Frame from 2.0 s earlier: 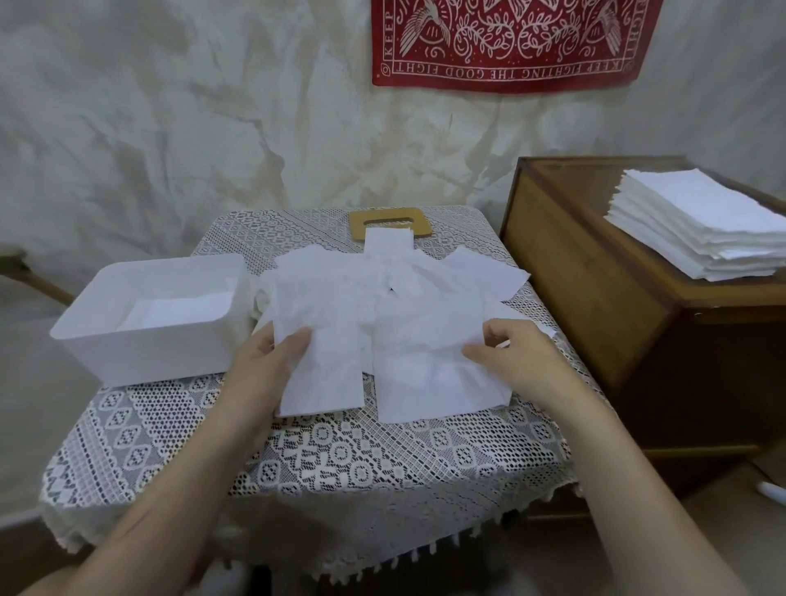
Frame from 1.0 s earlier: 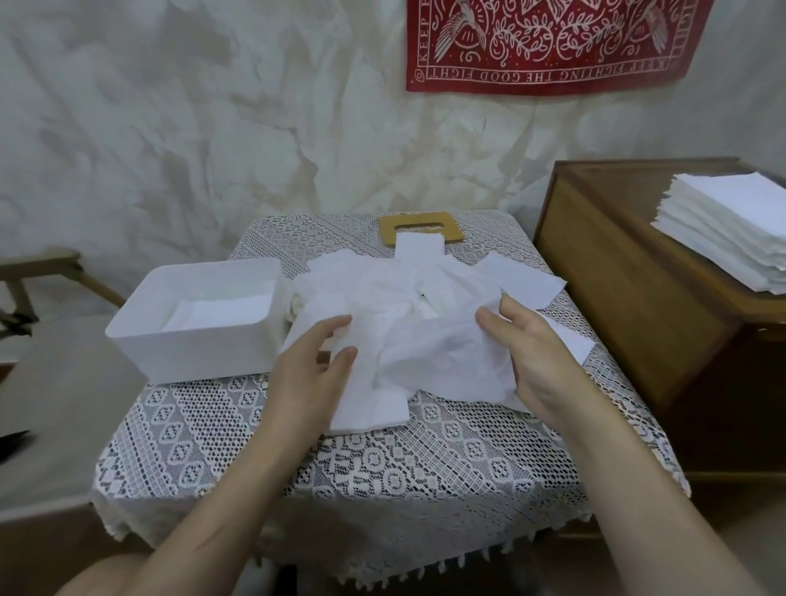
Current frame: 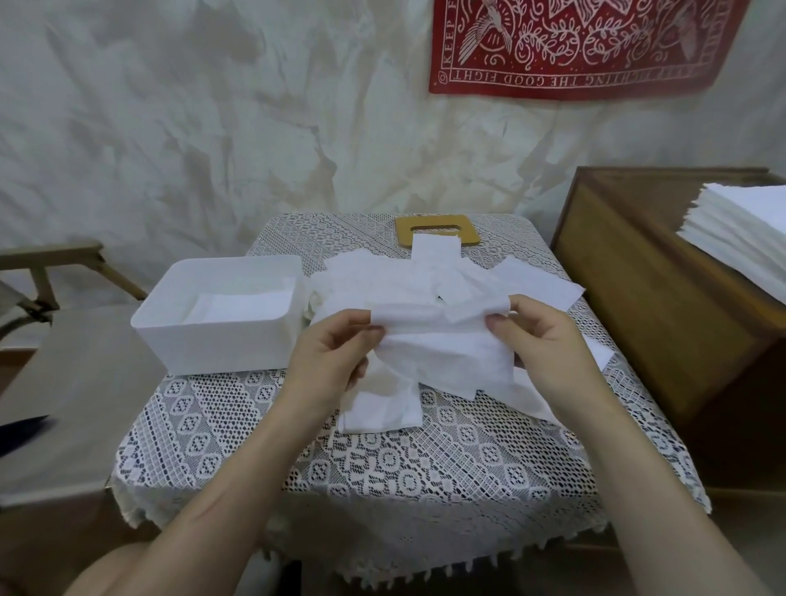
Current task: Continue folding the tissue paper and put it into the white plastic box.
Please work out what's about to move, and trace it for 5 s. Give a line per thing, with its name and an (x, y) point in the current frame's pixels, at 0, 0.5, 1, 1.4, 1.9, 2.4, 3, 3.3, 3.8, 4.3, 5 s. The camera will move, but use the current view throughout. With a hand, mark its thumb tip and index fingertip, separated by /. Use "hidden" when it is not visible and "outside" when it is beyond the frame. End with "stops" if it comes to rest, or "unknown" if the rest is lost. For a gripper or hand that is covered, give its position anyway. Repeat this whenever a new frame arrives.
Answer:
stack of folded white tissues: (379, 393) (379, 393) (379, 393) (368, 373) (358, 370) (384, 360) (416, 365) (418, 362) (407, 343) (382, 353) (345, 358)
white tissue sheet: (442, 343) (441, 357) (445, 362) (407, 365) (413, 369) (424, 359) (413, 365) (407, 363) hidden hidden hidden
white tissue sheet: hidden hidden hidden hidden hidden hidden hidden hidden (456, 360) (456, 360) (426, 363)
left hand: (374, 332)/(383, 328) (381, 329)/(394, 327) (361, 328)/(366, 317) (363, 354)/(342, 332) (364, 348)/(364, 344) (370, 338)/(384, 327) (397, 346)/(397, 329) (392, 342)/(397, 326) (387, 332)/(393, 324) (365, 338)/(369, 328) (337, 336)/(343, 332)
right hand: (490, 318)/(472, 313) (508, 332)/(472, 329) (436, 323)/(442, 334) (412, 336)/(419, 348) (430, 353)/(428, 355) (446, 338)/(437, 339) (428, 336)/(427, 342) (420, 339)/(421, 351) (498, 300)/(495, 292) (482, 291)/(477, 292) (440, 353)/(435, 367)

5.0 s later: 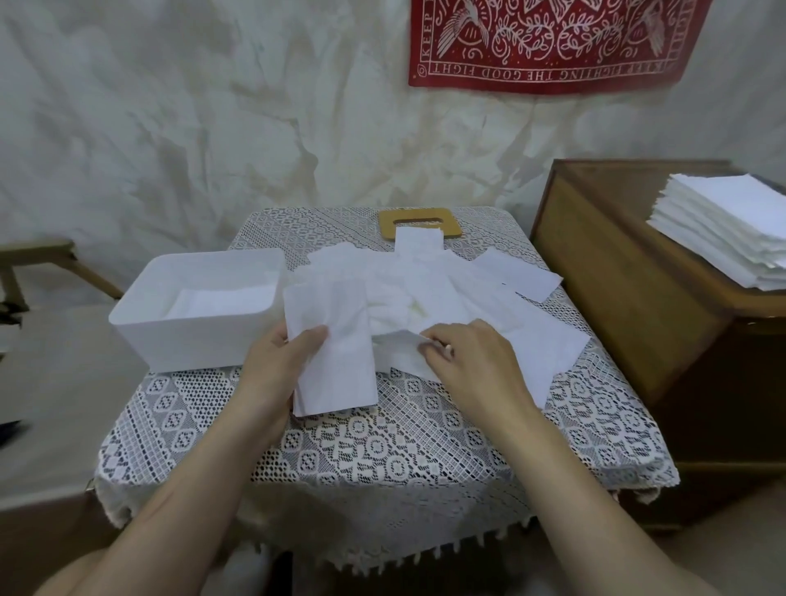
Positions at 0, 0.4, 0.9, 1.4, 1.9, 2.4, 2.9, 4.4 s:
stack of folded white tissues: (332, 347) (328, 349) (333, 347) (354, 351) (368, 356) (392, 355) (371, 344) (354, 350)
white tissue sheet: (411, 353) (408, 358) (417, 352) (438, 327) (426, 353) (397, 351) hidden hidden
left hand: (323, 329)/(329, 324) (320, 330)/(326, 322) (323, 329)/(332, 326) (337, 327)/(347, 317) (355, 326)/(369, 319) (344, 312)/(375, 313) (356, 326)/(366, 314) (337, 328)/(348, 314)
right hand: (425, 342)/(420, 356) (397, 327)/(401, 356) (418, 331)/(430, 335) (459, 314)/(473, 331) (444, 323)/(436, 335) (419, 327)/(408, 330) (461, 299)/(460, 301) (434, 308)/(448, 330)

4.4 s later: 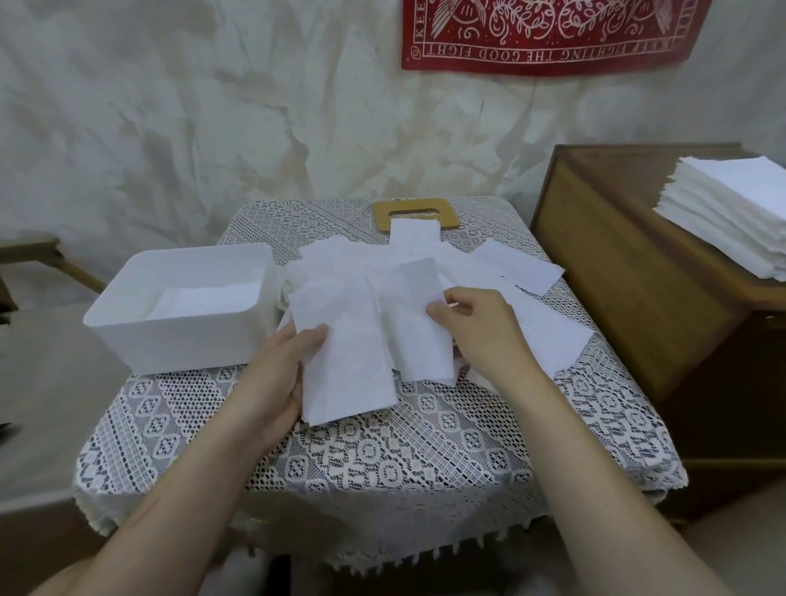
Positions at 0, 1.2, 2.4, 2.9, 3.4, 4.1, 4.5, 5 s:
stack of folded white tissues: (344, 350) (377, 355) (366, 340) (348, 345) (348, 344) (356, 343) (376, 354) (383, 352)
white tissue sheet: (416, 321) (382, 350) hidden hidden hidden hidden hidden hidden
white tissue sheet: hidden hidden (434, 336) (422, 336) (426, 344) (453, 329) (392, 350) (388, 349)
left hand: (326, 327)/(338, 311) (356, 324)/(370, 314) (355, 331)/(361, 318) (340, 334)/(346, 316) (339, 332)/(344, 314) (339, 328)/(350, 316) (351, 314)/(378, 307) (366, 331)/(373, 317)
right hand: (428, 304)/(444, 327) (383, 318)/(397, 328) (483, 299)/(481, 295) (437, 344)/(433, 361) (432, 320)/(436, 324) (480, 304)/(479, 304) (414, 318)/(414, 320) (409, 317)/(408, 321)

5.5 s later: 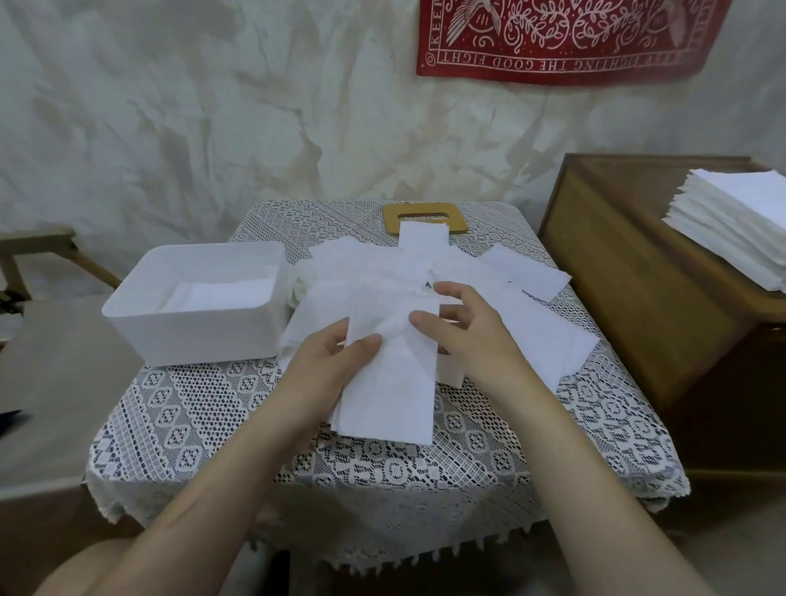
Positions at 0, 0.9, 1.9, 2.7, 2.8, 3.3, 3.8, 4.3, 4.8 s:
stack of folded white tissues: (388, 366) (406, 366) (415, 355) (370, 347) (332, 312) (202, 262) (206, 282) (216, 291) (216, 291)
left hand: (373, 337)/(388, 326) (378, 348)/(370, 329) (382, 355)/(383, 327) (317, 328)/(326, 321) (275, 300)/(269, 322) (148, 252)/(118, 279) (152, 270)/(130, 292) (136, 275)/(124, 288) (358, 331)/(357, 330)
right hand: (410, 312)/(427, 288) (436, 364)/(442, 344) (451, 348)/(438, 347) (407, 327)/(405, 336) (378, 297)/(393, 329) (256, 251)/(270, 272) (259, 270)/(266, 287) (282, 277)/(273, 276) (405, 339)/(395, 335)

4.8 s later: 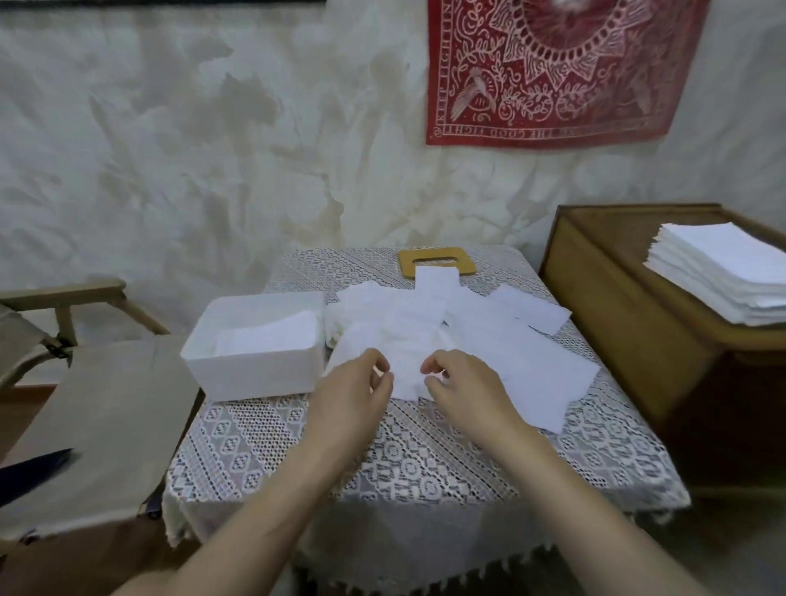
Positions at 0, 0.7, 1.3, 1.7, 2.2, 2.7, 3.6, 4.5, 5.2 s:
white tissue sheet: (408, 350) (413, 351) (425, 357) (427, 359) (421, 379) (429, 380) (416, 382) (431, 379) (424, 377)
left hand: (390, 366)/(388, 365) (411, 370)/(400, 354) (416, 378)/(415, 374) (420, 364)/(407, 356) (410, 361)/(420, 363) (394, 362)/(414, 364) (404, 368)/(411, 366) (393, 362)/(390, 368) (382, 368)/(383, 364)
right hand: (429, 372)/(421, 368) (423, 346)/(445, 357) (440, 371)/(448, 346) (439, 341)/(441, 361) (441, 358)/(448, 374) (456, 352)/(449, 360) (396, 384)/(420, 364) (474, 348)/(465, 337) (468, 356)/(473, 346)

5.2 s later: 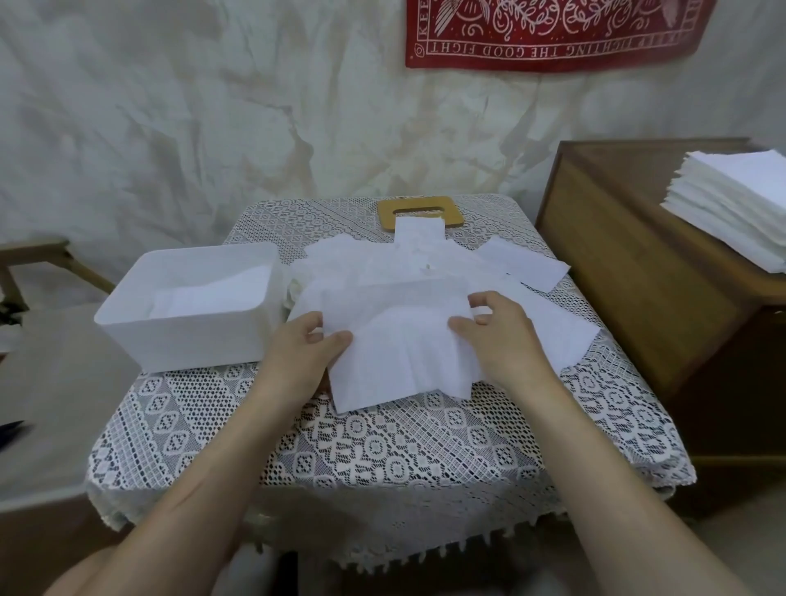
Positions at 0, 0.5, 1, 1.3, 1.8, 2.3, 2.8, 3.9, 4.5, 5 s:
white tissue sheet: (398, 342) (397, 354) (393, 350) (393, 350) (386, 350) (393, 358) (392, 368) (375, 346) (390, 332) (391, 325)
left hand: (348, 332)/(350, 327) (351, 336)/(348, 340) (342, 337)/(343, 340) (344, 335)/(342, 337) (338, 333)/(336, 331) (340, 334)/(337, 324) (338, 339)/(339, 326) (348, 314)/(364, 306) (378, 323)/(364, 306) (352, 291)/(376, 310)
right hand: (449, 317)/(457, 306) (446, 323)/(451, 321) (460, 310)/(460, 320) (457, 309)/(458, 319) (451, 298)/(449, 308) (446, 308)/(444, 313) (450, 317)/(460, 327) (401, 315)/(399, 335) (408, 315)/(394, 314) (418, 314)/(405, 304)

